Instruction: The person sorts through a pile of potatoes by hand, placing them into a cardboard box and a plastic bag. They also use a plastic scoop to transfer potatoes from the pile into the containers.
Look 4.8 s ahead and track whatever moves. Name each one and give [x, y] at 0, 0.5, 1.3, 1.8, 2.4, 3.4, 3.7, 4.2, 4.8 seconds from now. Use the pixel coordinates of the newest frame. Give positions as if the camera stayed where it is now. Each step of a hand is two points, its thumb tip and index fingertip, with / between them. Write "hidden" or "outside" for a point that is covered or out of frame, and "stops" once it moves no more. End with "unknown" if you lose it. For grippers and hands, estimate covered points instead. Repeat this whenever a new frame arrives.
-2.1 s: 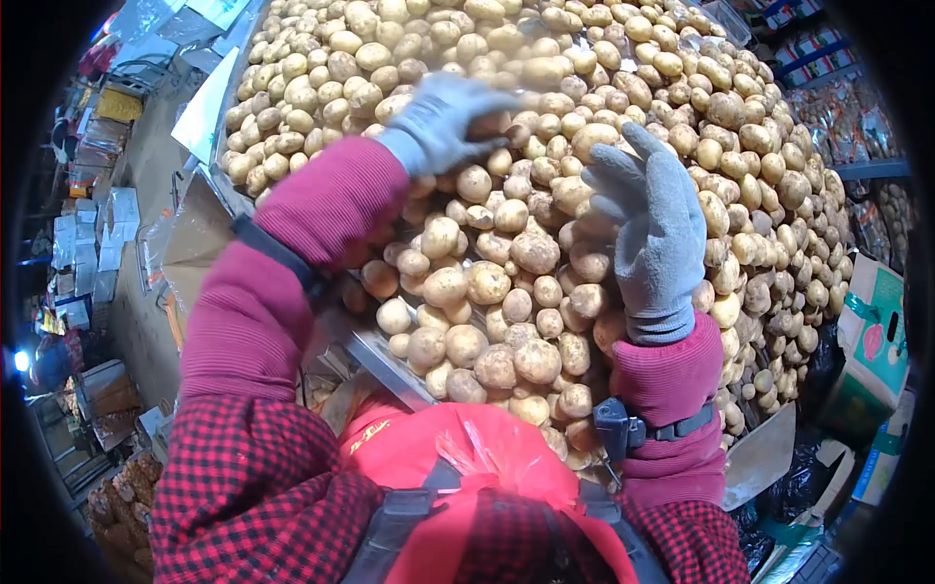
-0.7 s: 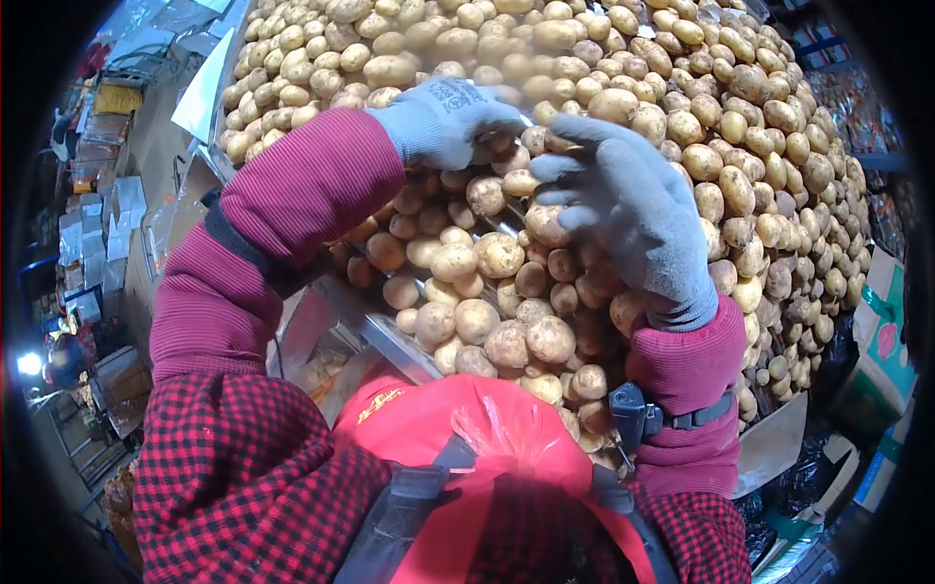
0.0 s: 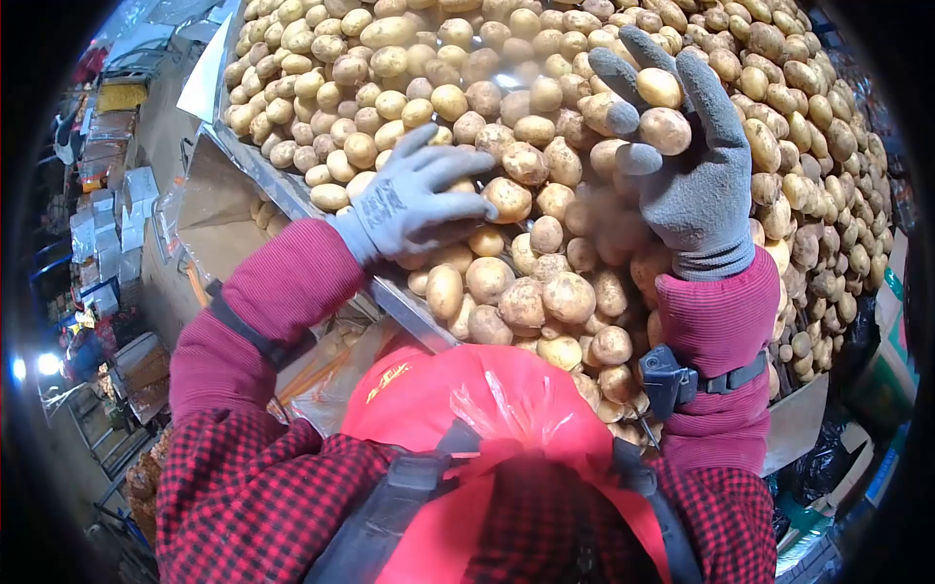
handful of small potatoes: [662, 111] [649, 106] [643, 107] [647, 106] [637, 105] stops
large round potato: [505, 200] [505, 200] [422, 166] [293, 194] hidden hidden hidden hidden hidden
left hand: [457, 231]/[487, 207] [492, 233]/[487, 172] [454, 198]/[429, 121] [279, 189]/[327, 152] [266, 259]/[250, 235] [380, 1]/outside [430, 86]/[417, 21] [424, 15]/outside [230, 196]/[210, 177]
right hand: [688, 103]/[651, 43] [637, 117]/[647, 41] [621, 136]/[661, 45] [671, 81]/[637, 38] [668, 82]/[624, 46] [671, 75]/[622, 40] [649, 84]/[614, 39] [685, 64]/[617, 51] [664, 73]/[615, 41]

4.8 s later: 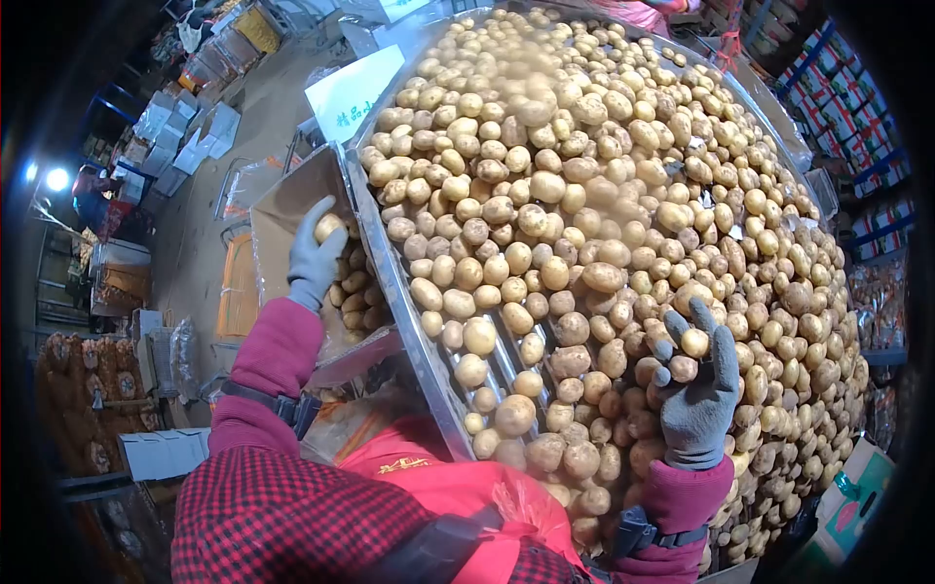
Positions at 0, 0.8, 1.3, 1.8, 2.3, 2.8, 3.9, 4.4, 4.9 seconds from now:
left hand: [340, 232]/[331, 200] [631, 127]/[644, 97] [613, 130]/[621, 117] [507, 137]/[519, 110] [314, 233]/[305, 220] [555, 179]/[568, 147] [601, 149]/[602, 127] [653, 273]/[671, 253] [627, 255]/[647, 210]
right hand: [716, 339]/[698, 303] [682, 362]/[694, 306] [684, 349]/[689, 306] [678, 357]/[694, 306] [706, 337]/[694, 303] [673, 367]/[696, 305] [707, 344]/[698, 307] [682, 356]/[697, 304] [690, 346]/[694, 304]

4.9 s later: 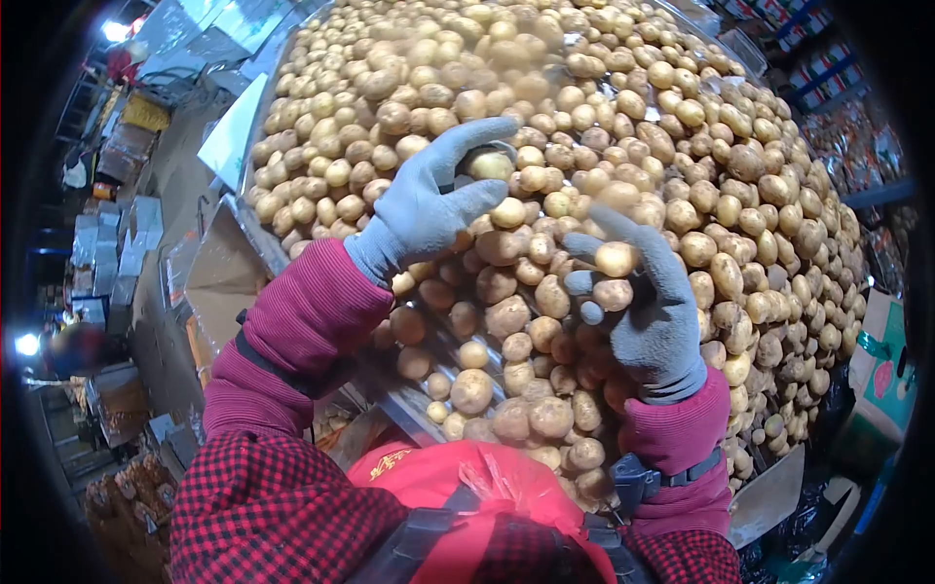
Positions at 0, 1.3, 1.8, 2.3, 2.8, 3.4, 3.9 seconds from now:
handful of small potatoes: [614, 276] [632, 264] [628, 272] [624, 274] [714, 258] stops
left hand: [500, 188]/[508, 129] [278, 430]/[260, 415] [489, 308]/[539, 284] [508, 162]/[540, 126] [653, 167]/[653, 135] [523, 269]/[529, 239] [625, 237]/[632, 194]
right hand: [609, 266]/[601, 214] [677, 237]/[617, 206] [676, 247]/[630, 205] [677, 256]/[625, 211] [768, 248]/[721, 192] [767, 248]/[739, 193] [747, 258]/[738, 196]

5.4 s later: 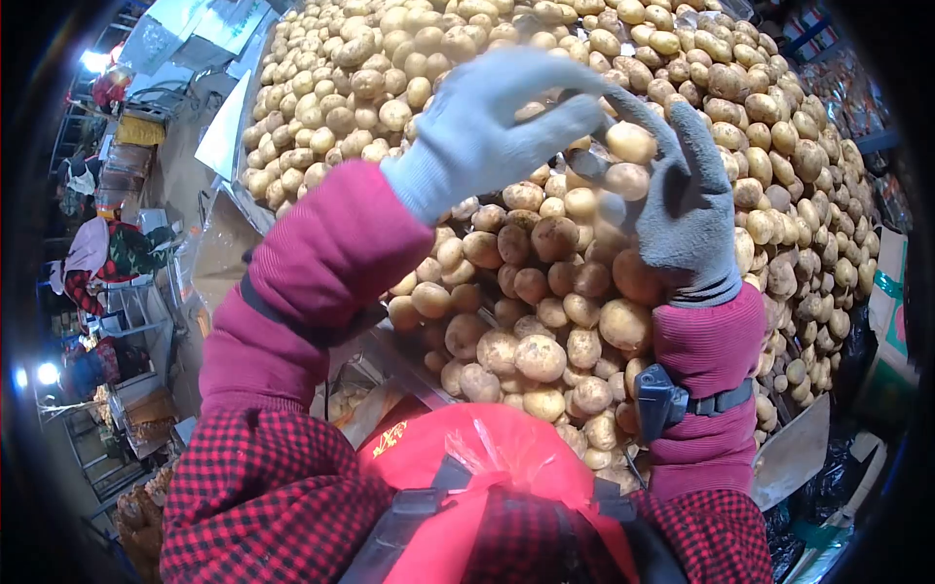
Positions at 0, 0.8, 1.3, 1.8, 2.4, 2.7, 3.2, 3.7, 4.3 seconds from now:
handful of small potatoes: [628, 161] [645, 152] [644, 154] [648, 154] [625, 160] [624, 153] [692, 148] [682, 147] [682, 147]
left hand: [585, 107]/[593, 83] [457, 163]/[467, 141] [518, 160]/[511, 139] [507, 157]/[508, 142] [525, 134]/[526, 133] [568, 68]/[561, 46] [573, 160]/[588, 136] [538, 116]/[552, 100] [558, 117]/[555, 100]
right hand: [634, 182]/[669, 100] [628, 180]/[677, 90] [693, 122]/[634, 86] [683, 122]/[640, 86] [614, 168]/[636, 92] [673, 123]/[622, 86] [721, 133]/[684, 78] [720, 130]/[682, 86] [701, 131]/[677, 84]

